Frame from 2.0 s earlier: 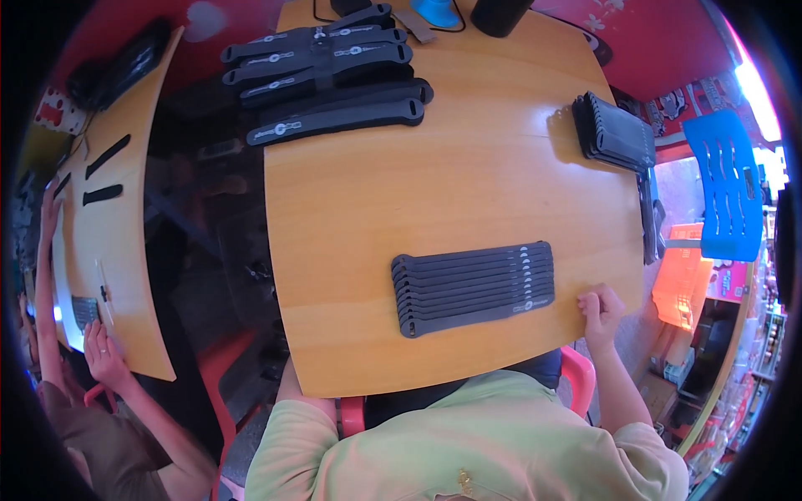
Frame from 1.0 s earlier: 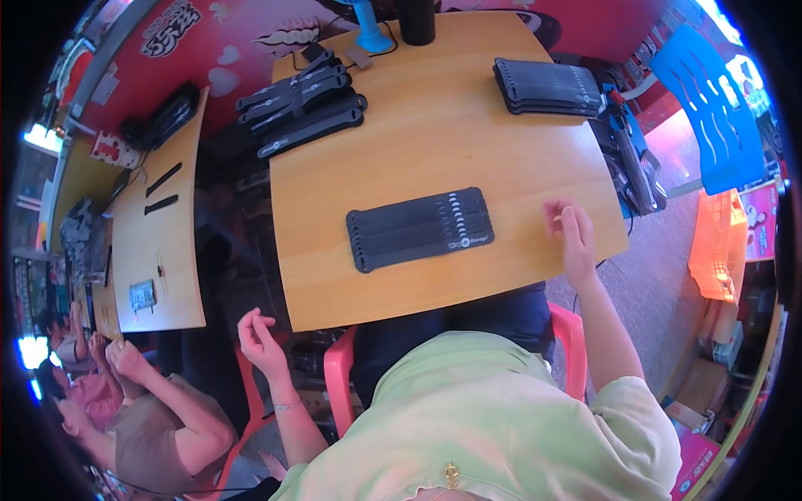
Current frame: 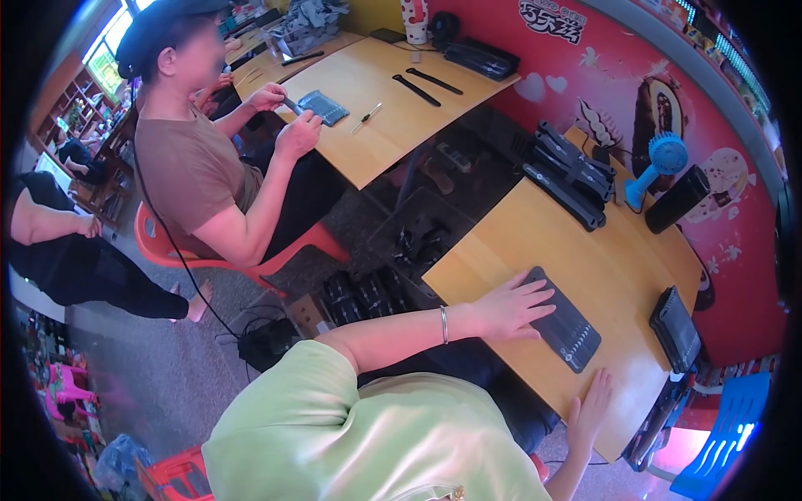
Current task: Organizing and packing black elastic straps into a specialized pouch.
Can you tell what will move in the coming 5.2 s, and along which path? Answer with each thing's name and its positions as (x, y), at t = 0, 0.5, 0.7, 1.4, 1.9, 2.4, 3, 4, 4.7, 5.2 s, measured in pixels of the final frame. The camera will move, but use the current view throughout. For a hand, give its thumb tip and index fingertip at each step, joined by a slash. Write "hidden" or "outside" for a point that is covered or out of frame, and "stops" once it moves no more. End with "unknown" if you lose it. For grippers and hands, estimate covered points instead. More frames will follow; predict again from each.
left hand: (538, 332)/(554, 300) (549, 306)/(565, 273) (553, 315)/(569, 285) (544, 310)/(562, 278) (544, 317)/(563, 285) (549, 318)/(566, 282) (550, 321)/(567, 291) unknown
right hand: (581, 394)/(606, 369) (585, 350)/(615, 330) (551, 317)/(582, 297) (558, 327)/(593, 305) (536, 328)/(570, 295) (559, 334)/(585, 305) (538, 328)/(575, 299) unknown

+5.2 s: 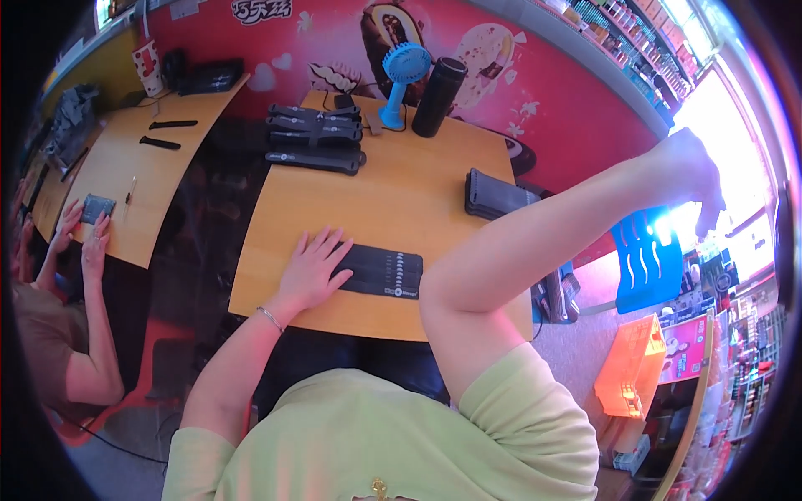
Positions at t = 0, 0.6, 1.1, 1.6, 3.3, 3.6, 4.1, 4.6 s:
row of overlapping black straps: (372, 271) (372, 271) (372, 271) (370, 270) (398, 258) (415, 268) (466, 238) (433, 220)
left hand: (351, 269)/(351, 237) (350, 274)/(348, 242) (356, 273)/(355, 238) (343, 258)/(336, 227) (99, 263)/(79, 117) unknown
right hand: (712, 157)/(722, 163) (714, 189)/(724, 201) (370, 296)/(383, 253) (424, 269)/(435, 255) (432, 271)/(449, 266) (448, 266)/(463, 260) (500, 255)/(515, 243) (496, 214)/(493, 208)

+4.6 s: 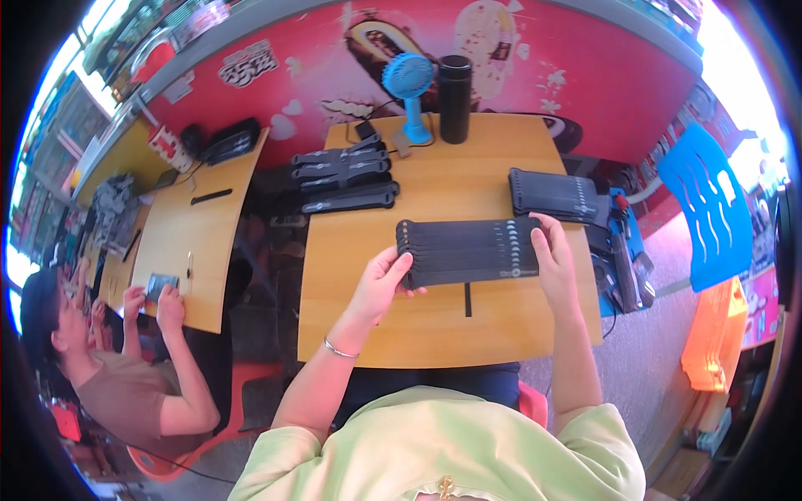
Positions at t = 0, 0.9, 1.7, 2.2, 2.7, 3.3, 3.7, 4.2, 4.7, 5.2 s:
row of overlapping black straps: (469, 250) (405, 250) (389, 259) (392, 249) (418, 243) stops
small brown cardboard strip: (402, 145) (402, 145) (402, 145) (402, 145) (402, 140) (435, 175) (433, 251) stops
left hand: (411, 252)/(424, 251) (370, 252)/(378, 243) (372, 256)/(376, 248) (374, 258)/(360, 235) (383, 269)/(373, 248) (386, 269)/(381, 250) (398, 263)/(398, 242) stops
right hand: (539, 225)/(536, 217) (470, 227)/(468, 204) (472, 224)/(470, 208) (453, 247)/(451, 226) (411, 146)/(418, 135) (446, 183)/(449, 179) (448, 263)/(452, 233) (440, 265)/(439, 227) stops

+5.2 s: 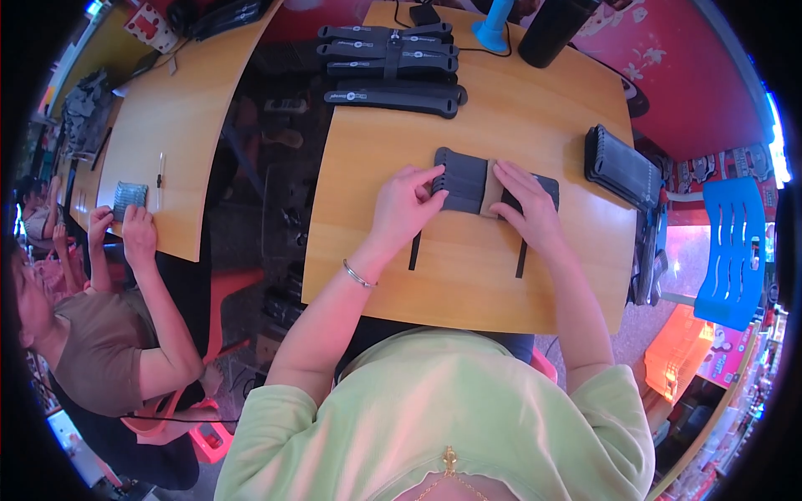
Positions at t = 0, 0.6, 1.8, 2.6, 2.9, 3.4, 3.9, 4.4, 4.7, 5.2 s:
row of overlapping black straps: (489, 187) (489, 187) (489, 187) (489, 187) (489, 187) (489, 187) (489, 187) (489, 187) (512, 202) (514, 198)
small brown cardboard strip: (493, 188) hidden (442, 152) (418, 175) (419, 175) (418, 176) (417, 176) (408, 159) (425, 174) (406, 186)
left hand: (445, 193)/(444, 169) (446, 195)/(445, 171) (437, 175)/(424, 139) (421, 194)/(427, 151) (430, 198)/(429, 157) (433, 197)/(429, 159) (433, 196)/(428, 158) (401, 181)/(406, 166) (413, 163)/(408, 136) (408, 196)/(407, 159)

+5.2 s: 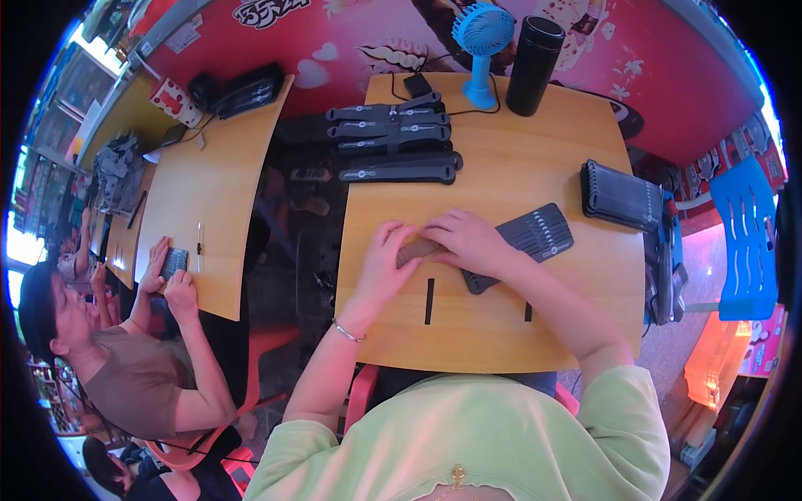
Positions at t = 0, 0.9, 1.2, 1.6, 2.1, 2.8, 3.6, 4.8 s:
row of overlapping black straps: (516, 248) (511, 248) (512, 252) (557, 240) (639, 206) (631, 186) stops
small brown cardboard strip: (420, 249) (476, 127) stops
left hand: (422, 258)/(417, 225) (475, 269)/(455, 214) (470, 271)/(459, 224) (479, 243)/(485, 229) (601, 194)/(601, 178) (588, 165)/(579, 151) (585, 166)/(575, 153) (610, 209)/(619, 169)
right hand: (442, 256)/(433, 232) (552, 227)/(550, 191) (549, 234)/(551, 202) (604, 254)/(611, 243) (666, 232)/(674, 214) (656, 208)/(665, 193) (652, 210)/(663, 195) (641, 218)/(659, 185)

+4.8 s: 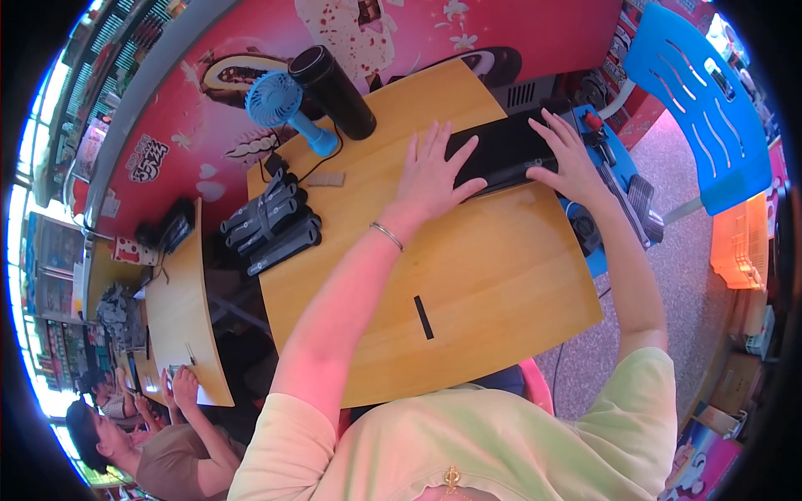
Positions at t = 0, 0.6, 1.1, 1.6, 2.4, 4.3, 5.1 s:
right hand: (536, 168)/(538, 119) (525, 159)/(528, 118) (560, 131)/(565, 108) (556, 159)/(563, 130) (554, 160)/(565, 126) (550, 164)/(558, 135) (552, 165)/(558, 134)

